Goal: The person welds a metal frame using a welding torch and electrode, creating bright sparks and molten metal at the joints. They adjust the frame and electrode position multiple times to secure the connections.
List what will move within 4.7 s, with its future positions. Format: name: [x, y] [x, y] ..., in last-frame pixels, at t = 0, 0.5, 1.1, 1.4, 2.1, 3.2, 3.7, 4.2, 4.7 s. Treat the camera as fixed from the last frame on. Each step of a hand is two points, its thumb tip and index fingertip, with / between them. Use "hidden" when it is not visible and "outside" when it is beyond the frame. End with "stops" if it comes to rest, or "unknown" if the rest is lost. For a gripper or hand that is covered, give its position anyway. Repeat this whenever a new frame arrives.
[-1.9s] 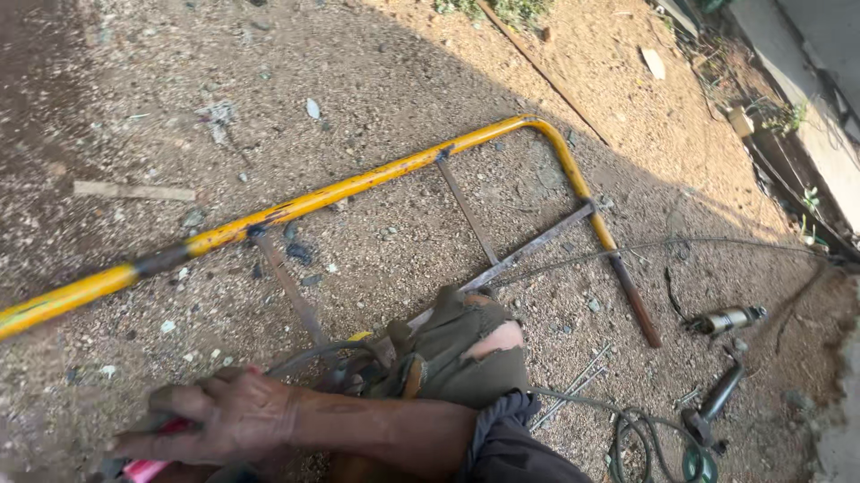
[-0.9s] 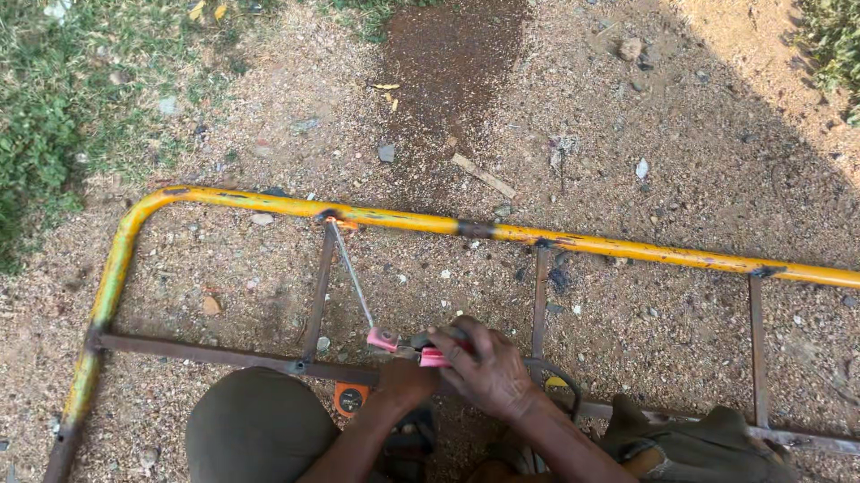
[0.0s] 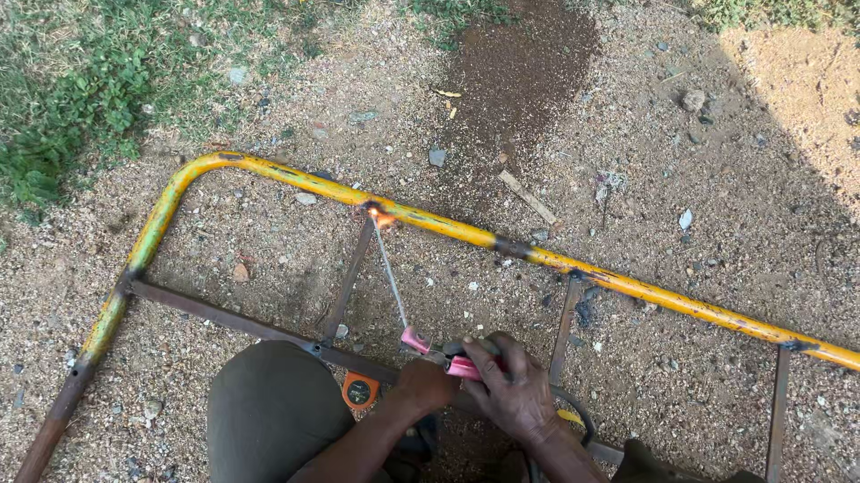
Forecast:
pink electrode holder with welding rod: [460, 365] [461, 364] [461, 364] [461, 362] [530, 332] [502, 322] [495, 322] [499, 295] [501, 297]
left hand: [454, 387]/[445, 387] [458, 381]/[452, 380] [458, 380]/[454, 377] [459, 376]/[460, 368] [453, 407]/[441, 389] [435, 409]/[423, 391] [444, 422]/[426, 410] [428, 420]/[423, 403] [444, 379]/[441, 371]
right hand: [466, 382]/[469, 340] [469, 380]/[471, 341] [467, 382]/[472, 341] [469, 381]/[471, 340] [520, 350]/[543, 297] [494, 344]/[507, 287] [490, 339]/[497, 292] [498, 303]/[499, 277] [498, 312]/[502, 272]

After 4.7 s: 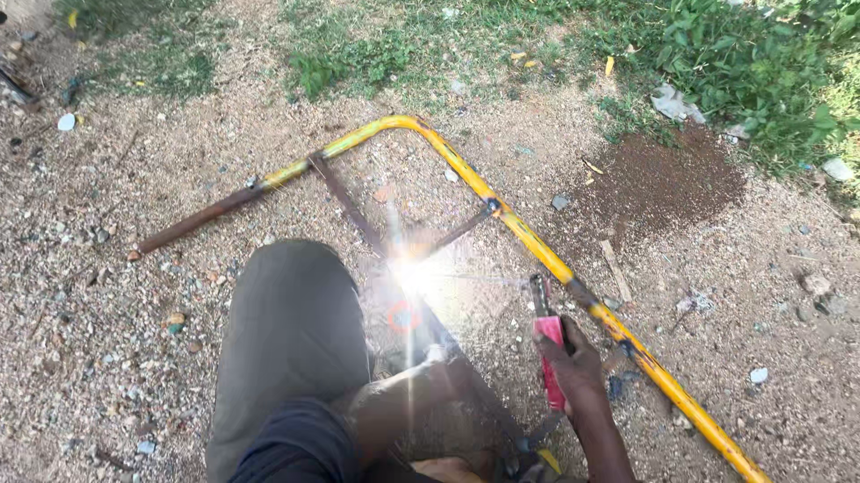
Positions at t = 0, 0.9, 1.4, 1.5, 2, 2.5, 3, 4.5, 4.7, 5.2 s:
pink electrode holder with welding rod: [548, 333] [591, 300] [581, 320] [582, 324] [561, 297] [579, 318] [566, 324] [569, 338] stops
left hand: [451, 390]/[451, 384] [475, 427]/[476, 414] [458, 405]/[463, 391] [464, 408]/[465, 395] [460, 398]/[461, 387] [445, 402]/[447, 398] [459, 376]/[469, 351] [458, 383]/[466, 358] stops
right hand: [540, 338]/[560, 317] [578, 301]/[604, 285] [567, 324]/[600, 300] [566, 327]/[595, 302] [543, 307]/[577, 273] [565, 326]/[597, 298] [552, 331]/[580, 299] [554, 347]/[583, 314] stops

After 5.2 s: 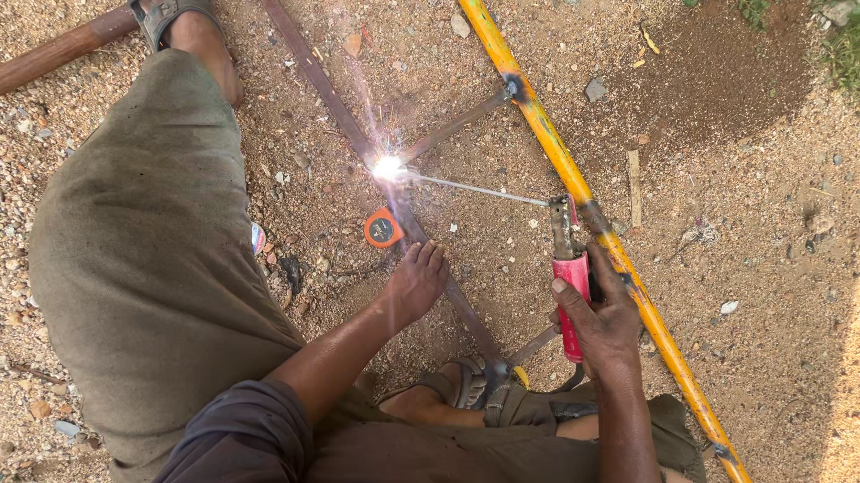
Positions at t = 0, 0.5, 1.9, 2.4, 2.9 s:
pink electrode holder with welding rod: [570, 274] [574, 274] [563, 270] [550, 267] [551, 269]
right hand: [555, 285]/[592, 245] [560, 285]/[595, 244] [547, 281]/[587, 242] [535, 280]/[571, 241] [535, 282]/[572, 242]

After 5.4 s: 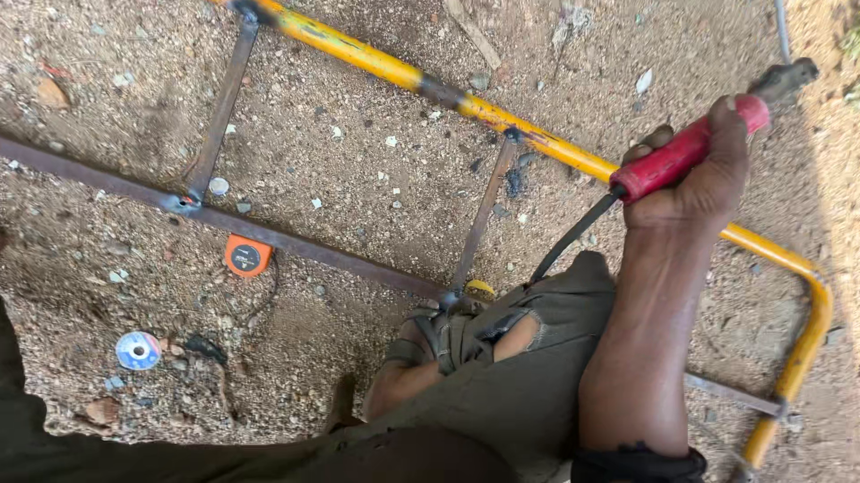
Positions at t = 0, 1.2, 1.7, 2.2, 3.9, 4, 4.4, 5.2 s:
pink electrode holder with welding rod: [699, 141] hidden hidden hidden hidden [663, 129] [650, 86] outside

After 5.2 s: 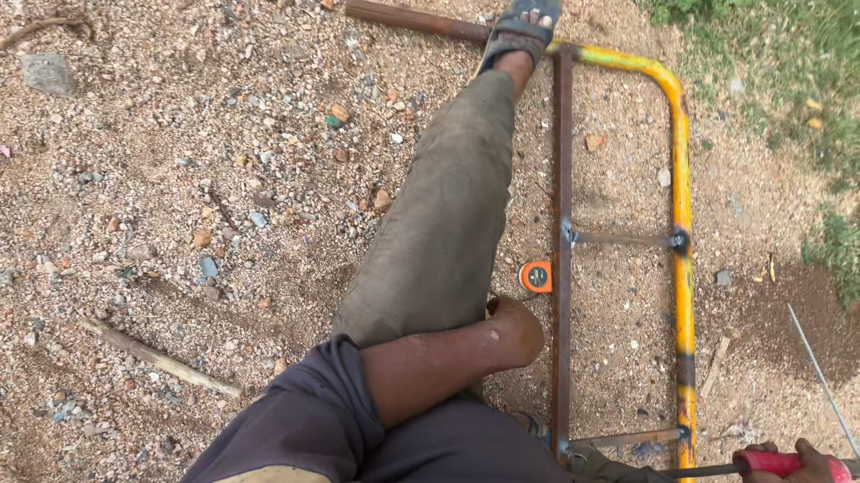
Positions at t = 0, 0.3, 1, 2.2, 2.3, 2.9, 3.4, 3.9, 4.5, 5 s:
pink electrode holder with welding rod: [779, 464] [796, 460] [729, 360] [570, 222] [567, 219] [551, 201] [571, 226] [588, 229] [652, 341] [683, 381]
small thin metal piece: hidden hidden hidden hidden hidden hidden hidden hidden outside [659, 420]
left hand: [514, 355]/[518, 345] [514, 353]/[518, 346] [440, 313]/[443, 307] [592, 216]/[586, 206] [586, 213]/[575, 203] [573, 199]/[555, 187] [582, 229]/[573, 224] [572, 250]/[570, 244] [625, 369]/[636, 348] [660, 424]/[654, 421]
right hand: [806, 426]/[800, 437] [808, 422]/[810, 428] [717, 347]/[749, 353] outside outside outside outside outside outside [660, 441]/[665, 427]

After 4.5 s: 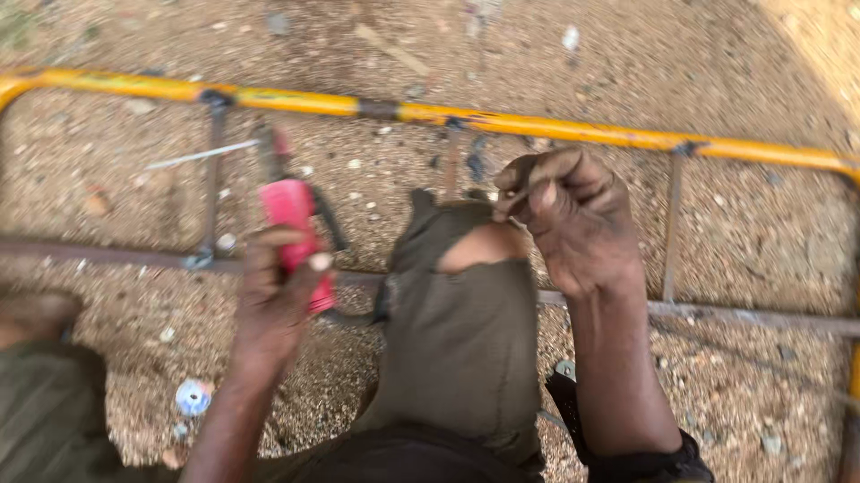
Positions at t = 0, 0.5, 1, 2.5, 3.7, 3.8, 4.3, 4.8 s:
pink electrode holder with welding rod: [289, 221] [321, 210] [385, 158] [437, 125] [367, 223] [362, 239] [356, 260] [361, 258]
small thin metal piece: [515, 201] [369, 243] [410, 281] hidden hidden hidden hidden hidden
left hand: [324, 258]/[301, 238] [363, 255]/[370, 249] [395, 293]/[395, 286] [242, 272]/[246, 266] outside outside [375, 287]/[383, 244] [390, 289]/[399, 251]
right hand: [537, 192]/[533, 176] [387, 252]/[387, 224] [413, 161]/[406, 175] [439, 152]/[450, 152] [374, 262]/[381, 185] [372, 274]/[361, 197] [368, 289]/[342, 226] [378, 287]/[351, 224]

